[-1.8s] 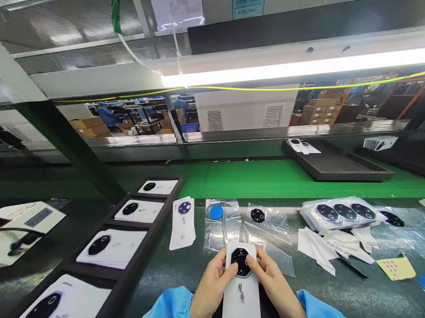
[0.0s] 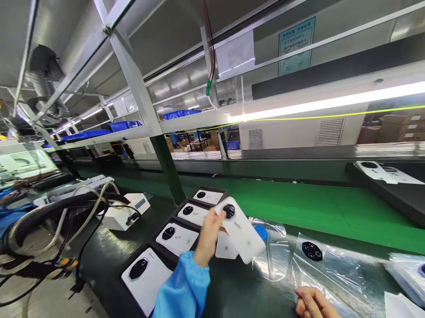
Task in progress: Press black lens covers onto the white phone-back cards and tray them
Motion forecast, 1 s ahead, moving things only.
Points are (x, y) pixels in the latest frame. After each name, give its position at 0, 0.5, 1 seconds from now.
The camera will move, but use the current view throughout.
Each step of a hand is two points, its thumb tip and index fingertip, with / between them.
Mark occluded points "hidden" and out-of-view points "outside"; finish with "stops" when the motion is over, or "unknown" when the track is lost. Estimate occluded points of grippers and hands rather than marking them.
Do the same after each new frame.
white phone back with black lens cover: (239, 230) (208, 195) (209, 198)
white phone-back card: (226, 246) (226, 246) (231, 237)
left hand: (228, 207)/(227, 209) (203, 187)/(201, 185) (227, 210)/(226, 204)

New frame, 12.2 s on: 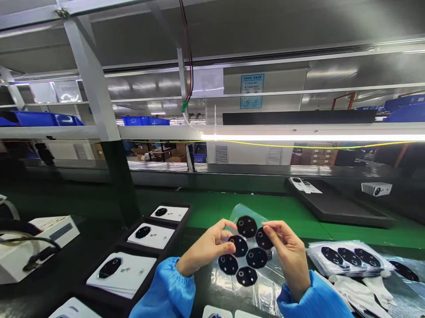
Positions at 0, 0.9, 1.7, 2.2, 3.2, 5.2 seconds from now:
clear sheet of six black lens covers: (246, 251) (236, 227) (231, 260) (232, 261) (234, 262) (236, 260)
left hand: (243, 248)/(237, 237) (220, 220)/(213, 225) (219, 225)/(220, 225) (219, 222)/(220, 222) (218, 229)/(216, 225) (234, 242)/(234, 235)
right hand: (263, 225)/(261, 230) (251, 233)/(250, 235) (234, 235)/(234, 239) (213, 223)/(214, 222) (239, 251)/(239, 259) unknown

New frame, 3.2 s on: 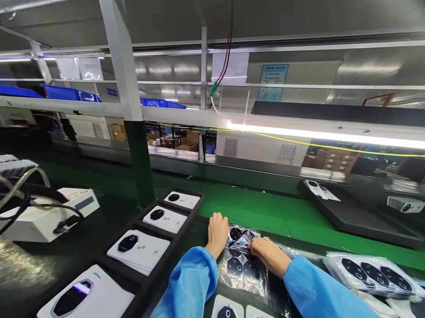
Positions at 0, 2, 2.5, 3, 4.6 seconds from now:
clear plastic cover film: (244, 254) hidden hidden outside (290, 290)
left hand: (230, 223)/(228, 219) (247, 238)/(246, 232) (246, 238)/(246, 232) (250, 241)/(251, 235) (237, 270)/(249, 257)

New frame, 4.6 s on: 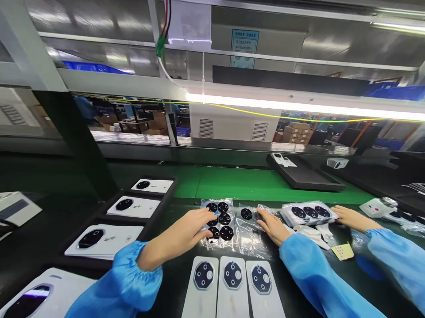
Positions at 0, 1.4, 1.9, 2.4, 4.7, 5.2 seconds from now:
clear plastic cover film: (256, 236) (261, 229) stops
right hand: (258, 220)/(252, 211) (269, 225)/(263, 223) (267, 226)/(261, 216) (269, 224)/(263, 216) (274, 279)/(272, 285) (270, 276)/(268, 283)

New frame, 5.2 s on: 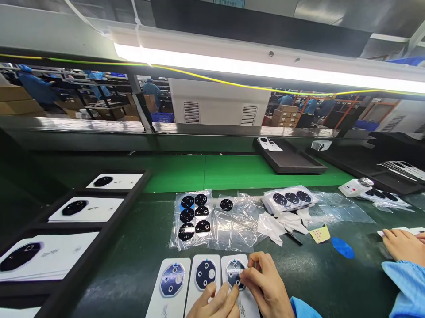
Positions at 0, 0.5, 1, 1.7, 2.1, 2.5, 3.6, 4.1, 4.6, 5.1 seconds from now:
left hand: (232, 306)/(233, 304) (231, 307)/(232, 306) (234, 306)/(233, 305) (234, 308)/(233, 307) (235, 308)/(234, 306) (220, 291)/(227, 295) (227, 295)/(229, 292) (225, 296)/(229, 294) (224, 296)/(230, 295) (202, 305)/(204, 303)
right hand: (245, 272)/(242, 281) (244, 271)/(240, 282) (241, 270)/(240, 281) (242, 266)/(242, 280) (241, 264)/(240, 276) (243, 252)/(238, 259) (231, 261)/(231, 273) (232, 261)/(231, 274) (233, 258)/(233, 274) (241, 248)/(236, 256)

